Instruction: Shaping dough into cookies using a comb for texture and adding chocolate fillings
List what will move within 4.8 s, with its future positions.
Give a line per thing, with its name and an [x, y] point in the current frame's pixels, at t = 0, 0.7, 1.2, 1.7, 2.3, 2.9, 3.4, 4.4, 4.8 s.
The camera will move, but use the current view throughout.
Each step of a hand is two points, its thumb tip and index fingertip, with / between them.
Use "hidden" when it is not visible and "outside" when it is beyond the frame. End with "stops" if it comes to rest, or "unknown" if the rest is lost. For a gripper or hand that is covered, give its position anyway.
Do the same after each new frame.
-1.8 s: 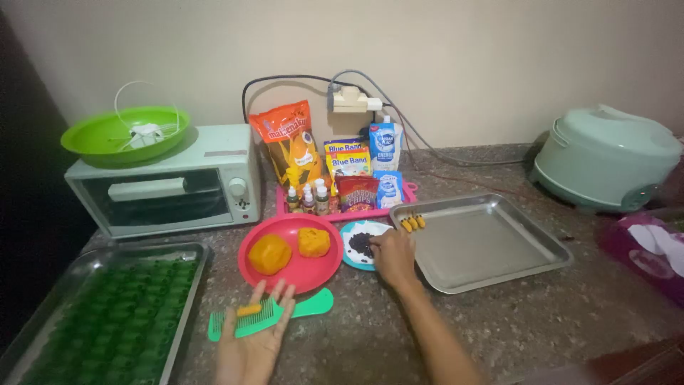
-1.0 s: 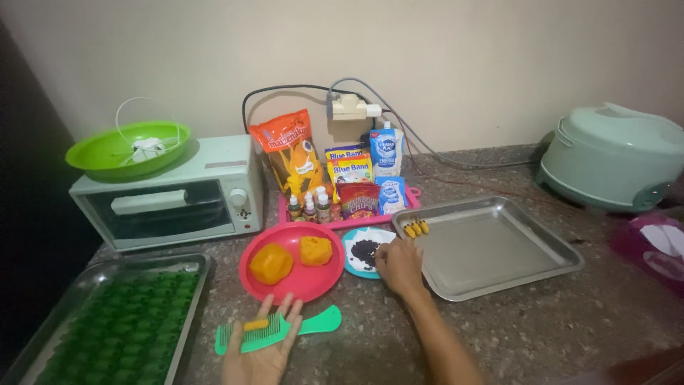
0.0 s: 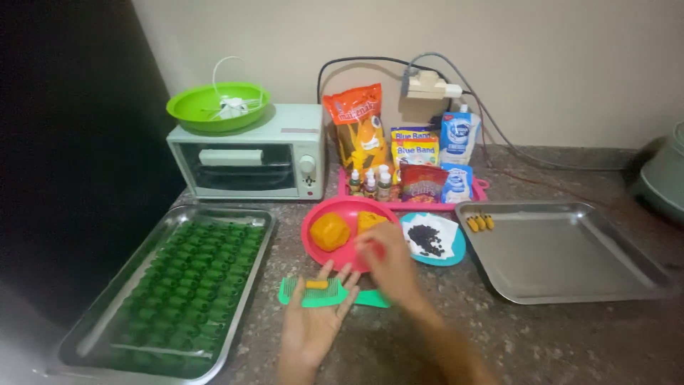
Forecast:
green plastic comb: [333, 294] [325, 296] [323, 296] [328, 302] [329, 306] [327, 307] [316, 311] stops
small yellow dough roll: [316, 284] [312, 285] [310, 290] [308, 295] [309, 297] stops
left hand: [302, 274]/[331, 262] [304, 274]/[331, 262] [304, 275]/[328, 261] [295, 284]/[323, 270] [296, 287]/[322, 271] [291, 289]/[321, 273] [297, 293]/[317, 291] [298, 295]/[318, 295] [296, 294]/[322, 282]
right hand: [358, 241]/[357, 247] [309, 276]/[309, 283] [305, 283]/[307, 283] [452, 240]/[447, 246] [447, 246]/[447, 253] [443, 245]/[446, 247] [299, 305]/[306, 307] [301, 302]/[301, 299] [302, 302]/[297, 299]

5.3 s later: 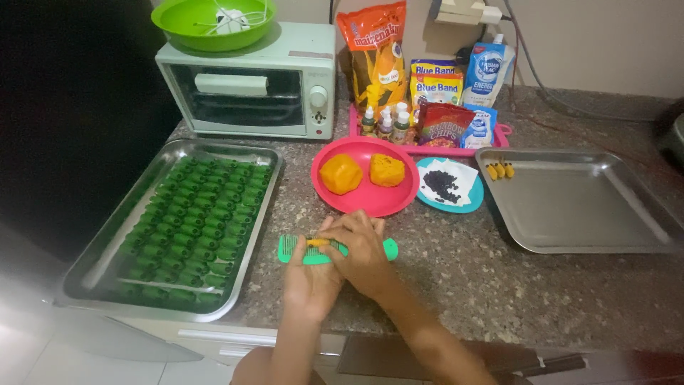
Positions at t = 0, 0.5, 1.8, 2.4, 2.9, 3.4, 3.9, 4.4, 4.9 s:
green plastic comb: [329, 251] [331, 251] [329, 249] [325, 248] [342, 242] stops
small yellow dough roll: [317, 243] [322, 242] [522, 170] stops
left hand: [302, 235]/[328, 219] [299, 232]/[329, 220] [290, 230]/[320, 217] [305, 239]/[327, 222] [307, 224]/[335, 212] [299, 231]/[331, 214] [304, 231]/[332, 216] stops
right hand: [319, 245]/[314, 238] [322, 242]/[318, 241] [523, 175]/[522, 176] [538, 166]/[533, 162] [466, 161]/[458, 166] [394, 164]/[397, 152] [397, 177]/[398, 163] [411, 168]/[406, 166] [411, 171]/[406, 166]

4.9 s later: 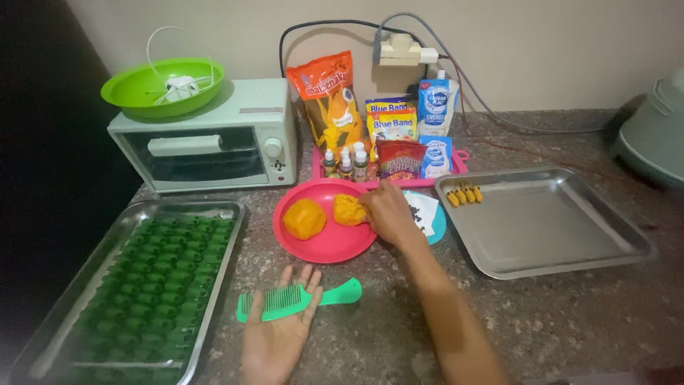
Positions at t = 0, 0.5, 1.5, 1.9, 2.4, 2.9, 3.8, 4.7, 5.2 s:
green plastic comb: [299, 299] [299, 300] [294, 307] [312, 302] [302, 305] [297, 311] [302, 310] [307, 308] [298, 317]
small yellow dough roll: hidden [369, 203] [284, 330] hidden hidden hidden hidden hidden [287, 359]
left hand: [260, 287]/[290, 267] [258, 288]/[289, 268] [264, 293]/[286, 286] [276, 286]/[300, 271] [294, 308]/[310, 280] [260, 300]/[284, 293] [263, 298]/[292, 274] [273, 309]/[285, 278] [251, 301]/[276, 265]
right hand: [368, 210]/[363, 206] [363, 204]/[364, 201] [255, 315]/[254, 309] [202, 342]/[190, 302] [256, 311]/[240, 281] [262, 323]/[253, 273] [252, 320]/[242, 270] [222, 314]/[202, 269] [246, 301]/[234, 264]

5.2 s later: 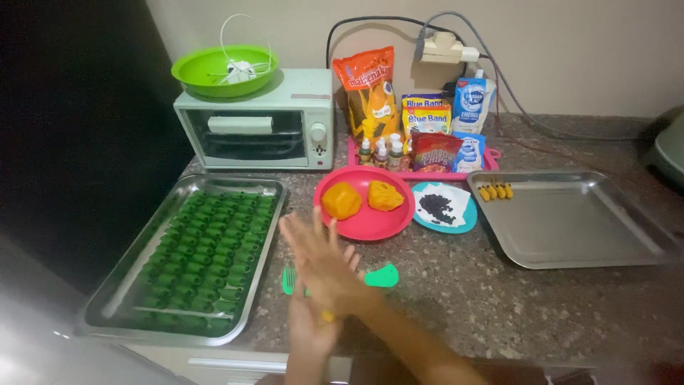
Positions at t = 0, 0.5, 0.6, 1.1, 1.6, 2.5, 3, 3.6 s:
green plastic comb: [340, 279] [337, 280] [335, 280] [336, 281] [311, 274] [305, 279] [332, 276] [346, 287]
small yellow dough roll: [328, 315] [323, 310] hidden hidden hidden hidden [344, 312] [341, 297]
left hand: [301, 260]/[321, 233] [295, 265]/[325, 241] [298, 268]/[325, 247] [295, 264]/[308, 240] [283, 267]/[311, 242] [270, 289]/[289, 236] [287, 275]/[314, 242] [309, 280]/[339, 251]
right hand: [291, 263]/[284, 228] [287, 260]/[282, 221] [303, 268]/[299, 228] [297, 286]/[292, 246] [318, 261]/[323, 223] [325, 238]/[337, 202] [348, 318]/[343, 307] [346, 298]/[340, 278]

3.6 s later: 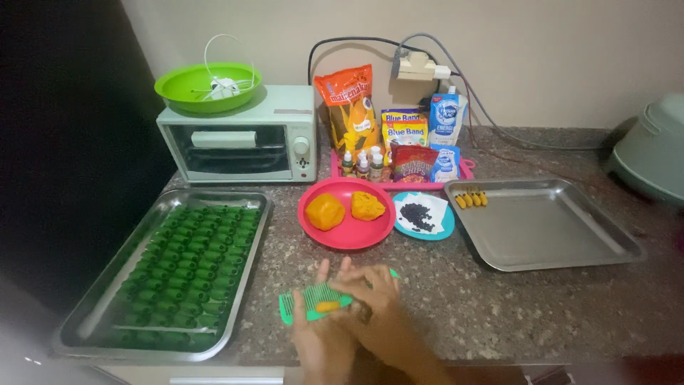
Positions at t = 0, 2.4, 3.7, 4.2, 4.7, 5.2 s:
small yellow dough roll: [328, 306] [332, 295] [337, 292] [323, 292] [328, 287] [332, 286]
left hand: [297, 290]/[326, 260] [314, 288]/[337, 264] [316, 282]/[346, 261] [309, 282]/[333, 268] [314, 275]/[337, 263] [319, 276]/[340, 261]
right hand: [333, 306]/[327, 287] [345, 285]/[339, 266] [342, 302]/[344, 285] [432, 216]/[424, 219] [440, 220]/[432, 224] [438, 224]/[434, 226]

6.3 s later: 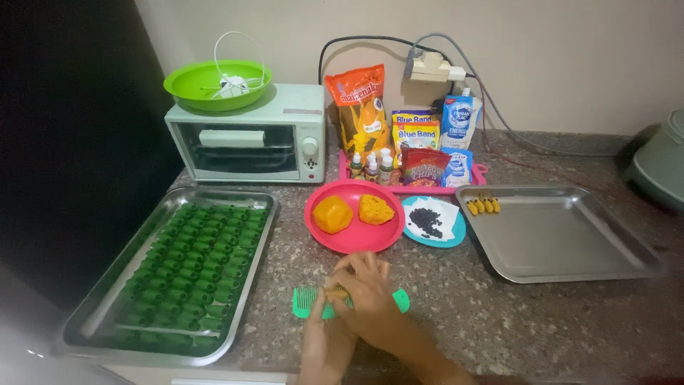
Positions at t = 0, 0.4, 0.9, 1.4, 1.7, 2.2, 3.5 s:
left hand: [323, 289]/[354, 278] [341, 307]/[357, 288] [325, 283]/[345, 268] [326, 285]/[346, 268] [321, 285]/[344, 266] [323, 288]/[344, 269] [320, 289]/[344, 280]
right hand: [331, 295]/[334, 294] [352, 265]/[352, 270] [447, 228]/[446, 230] [447, 231]/[449, 232] [429, 228]/[429, 232] [331, 296]/[335, 294] [328, 298]/[326, 293]

